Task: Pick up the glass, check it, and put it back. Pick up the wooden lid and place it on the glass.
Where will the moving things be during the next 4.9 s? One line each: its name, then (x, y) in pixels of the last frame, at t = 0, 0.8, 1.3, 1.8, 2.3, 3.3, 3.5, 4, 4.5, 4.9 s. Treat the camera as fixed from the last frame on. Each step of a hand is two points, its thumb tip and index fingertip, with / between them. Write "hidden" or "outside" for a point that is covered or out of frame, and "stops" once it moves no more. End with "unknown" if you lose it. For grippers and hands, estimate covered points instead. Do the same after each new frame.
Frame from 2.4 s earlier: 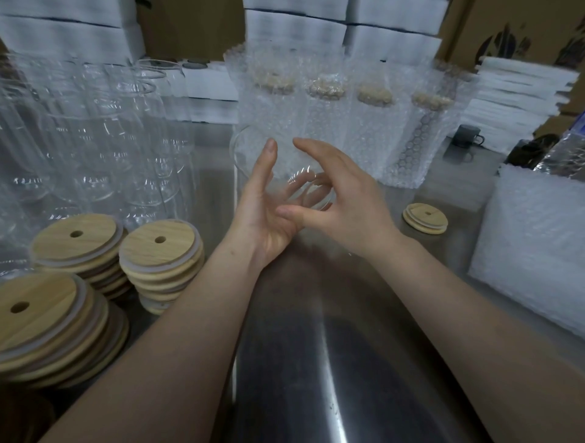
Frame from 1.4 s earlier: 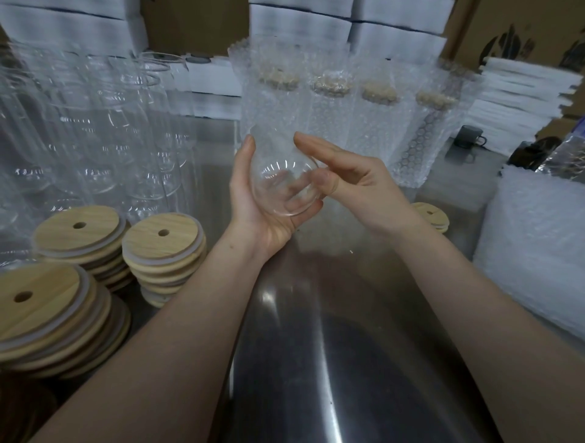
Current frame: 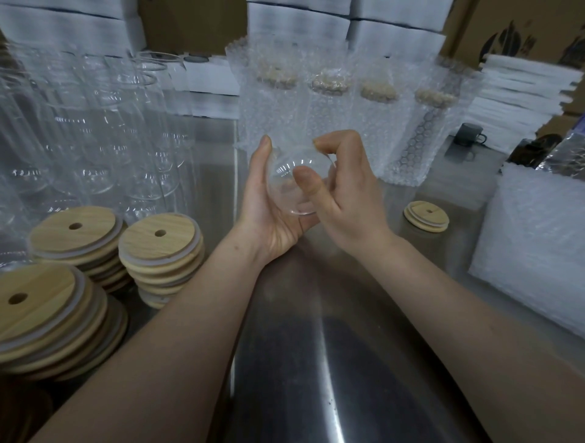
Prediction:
clear glass tumbler: (297, 178) (286, 173) (288, 173) (292, 175) (287, 162) (272, 150) (269, 149) stops
round wooden lid: (426, 216) (426, 216) (426, 216) (426, 216) (426, 216) (387, 187) (381, 183) (343, 183) (344, 189) (350, 184)
left hand: (270, 139)/(331, 160) (262, 137)/(326, 159) (276, 139)/(328, 169) (271, 137)/(319, 163) (305, 155)/(290, 145) (308, 170)/(242, 137) (303, 168)/(223, 130) (297, 171)/(225, 142) stops
right hand: (300, 161)/(317, 146) (279, 201)/(291, 129) (284, 177)/(312, 150) (330, 152)/(308, 145) (333, 148)/(317, 138) (407, 180)/(406, 179) (395, 163)/(377, 159) (319, 199)/(332, 165) (337, 166)/(330, 169) (350, 182)/(345, 170)

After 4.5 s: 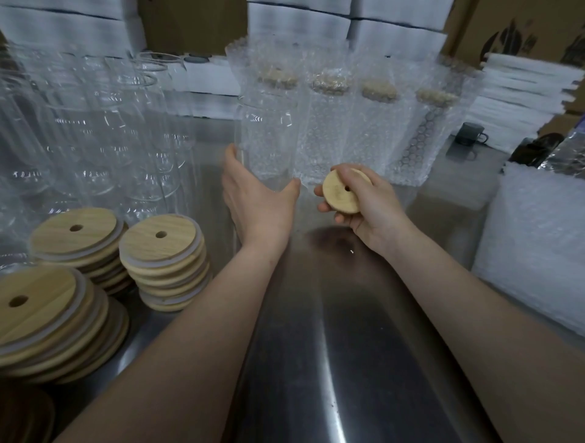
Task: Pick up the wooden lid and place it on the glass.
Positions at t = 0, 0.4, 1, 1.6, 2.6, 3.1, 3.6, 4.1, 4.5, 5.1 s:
round wooden lid: (346, 189) (352, 184) (349, 187) (347, 189) (349, 176) (345, 178) (344, 183) (348, 180) (348, 184) (350, 169)
right hand: (338, 166)/(331, 170) (351, 182)/(346, 170) (323, 194)/(346, 169) (355, 175)/(343, 174) (343, 155)/(331, 168) (329, 168)/(337, 166) (350, 169)/(334, 170) (330, 184)/(346, 162) (330, 166)/(341, 164) (363, 148)/(351, 135)

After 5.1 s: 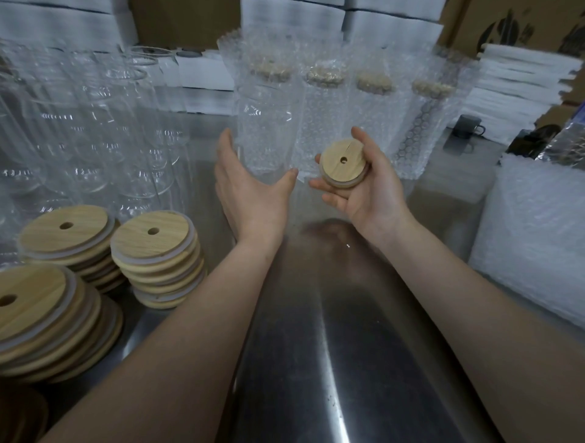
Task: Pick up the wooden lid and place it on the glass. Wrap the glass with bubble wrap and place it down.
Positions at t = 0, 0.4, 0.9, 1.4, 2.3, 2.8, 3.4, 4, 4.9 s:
clear glass tumbler: (265, 143) (294, 152) (310, 157) (307, 156) (272, 143) (248, 148) (243, 154) stops
round wooden lid: (345, 163) (374, 134) (357, 130) (348, 130) (282, 95) (246, 93) stops
bubble wrap bag: hidden hidden hidden hidden (560, 221) (552, 220) (545, 197) (538, 95) (348, 170)
left hand: (295, 166)/(226, 130) (299, 183)/(262, 114) (298, 196)/(287, 120) (295, 196)/(286, 121) (301, 166)/(231, 126) (280, 163)/(197, 131) (279, 170)/(236, 113) (332, 185)/(343, 138) (317, 177)/(320, 171)
right hand: (358, 141)/(346, 129) (378, 123)/(376, 104) (349, 136)/(346, 103) (339, 137)/(339, 101) (475, 150)/(487, 138) (569, 311)/(575, 292) (518, 175)/(526, 154) (508, 128)/(524, 94) (320, 176)/(311, 159)

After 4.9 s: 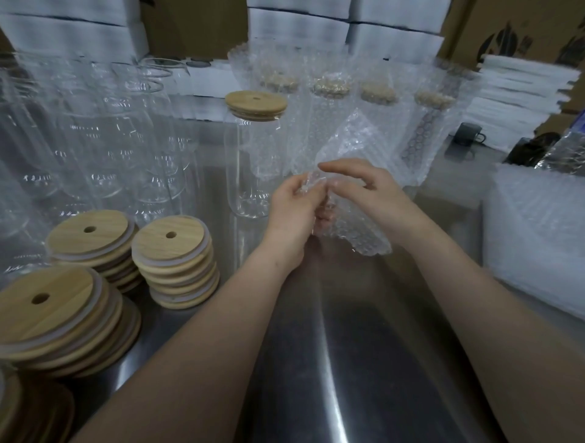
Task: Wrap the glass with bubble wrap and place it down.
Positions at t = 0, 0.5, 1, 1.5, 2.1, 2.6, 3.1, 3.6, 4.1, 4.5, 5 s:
clear glass tumbler: (255, 163) (255, 163) (255, 163) (255, 163) (255, 163) (255, 163) (257, 165) (311, 116) (347, 150) (371, 136) (375, 144)
round wooden lid: (256, 103) (256, 103) (256, 103) (256, 103) (256, 103) (256, 103) (257, 106) (373, 60) (368, 76) (426, 88) (414, 87)
bubble wrap bag: (355, 178) (347, 185) (348, 180) (345, 180) (347, 184) (349, 194) (357, 178) (326, 187) (340, 190) (350, 192) (350, 192)
left hand: (324, 184)/(326, 178) (341, 180)/(334, 175) (349, 197)/(342, 177) (347, 197)/(323, 166) (318, 205)/(317, 154) (310, 199)/(320, 215) (314, 202)/(321, 211) (310, 193)/(314, 206) (295, 181)/(299, 186) (315, 185)/(308, 172) (301, 181)/(295, 165)
right hand: (326, 183)/(318, 167) (336, 206)/(320, 163) (346, 186)/(331, 169) (360, 160)/(345, 154) (377, 159)/(355, 132) (260, 140)/(287, 87) (243, 140)/(268, 110) (367, 80)/(337, 85) (389, 78)/(342, 99) (423, 91)/(405, 106) (387, 99)/(416, 110)

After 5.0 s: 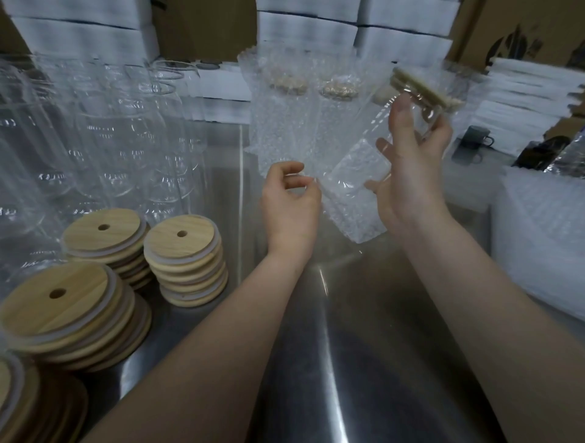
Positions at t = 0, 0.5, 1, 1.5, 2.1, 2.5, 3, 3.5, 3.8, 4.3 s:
clear glass tumbler: (384, 146) (380, 142) (375, 148) (375, 150) (365, 158) (361, 156) (347, 155) (369, 140) (355, 143) (338, 164)
round wooden lid: (423, 90) (417, 84) (410, 84) (395, 87) (399, 115) (396, 111) (376, 106) (426, 80) (389, 84) (354, 114)
bubble wrap bag: (358, 194) (360, 192) (357, 194) (357, 185) (357, 187) (343, 183) (333, 171) (349, 154) (337, 152) (337, 160)
left hand: (309, 182)/(303, 167) (318, 197)/(316, 176) (310, 184)/(313, 184) (317, 176)/(319, 172) (360, 216)/(329, 130) (361, 194)/(301, 152) (366, 176)/(296, 129) (361, 200)/(300, 144) (366, 187)/(300, 138) (366, 175)/(308, 133)
right hand: (397, 102)/(425, 113) (399, 98)/(419, 105) (399, 95)/(410, 103) (375, 106)/(413, 98) (361, 123)/(390, 120) (361, 116)/(384, 112) (342, 120)/(363, 109) (387, 91)/(412, 78) (354, 117)/(396, 85) (321, 142)/(359, 108)

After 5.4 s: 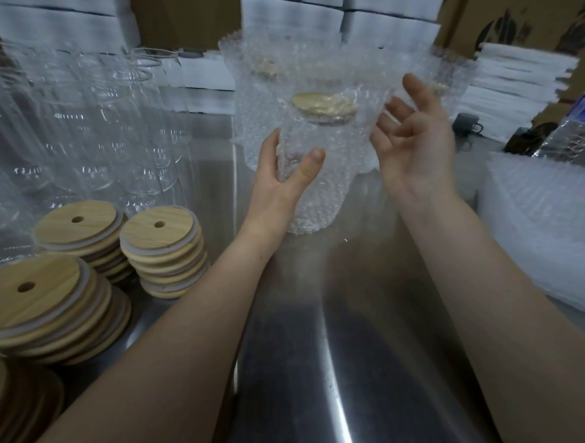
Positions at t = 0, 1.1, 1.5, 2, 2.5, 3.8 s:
clear glass tumbler: (317, 166) (314, 165) (314, 167) (314, 168) (315, 167) (312, 142)
round wooden lid: (324, 106) (319, 105) (317, 106) (316, 109) (319, 110) (321, 72)
bubble wrap bag: (320, 151) (317, 146) (318, 146) (316, 149) (316, 158) (313, 132)
left hand: (326, 147)/(291, 126) (299, 135)/(294, 135) (304, 109)/(290, 95) (278, 95)/(272, 93) (273, 126)/(279, 108) (278, 189)/(288, 199)
right hand: (388, 131)/(393, 85) (341, 182)/(323, 142) (353, 107)/(347, 94) (363, 107)/(373, 100) (356, 129)/(359, 114) (288, 86)/(330, 72)

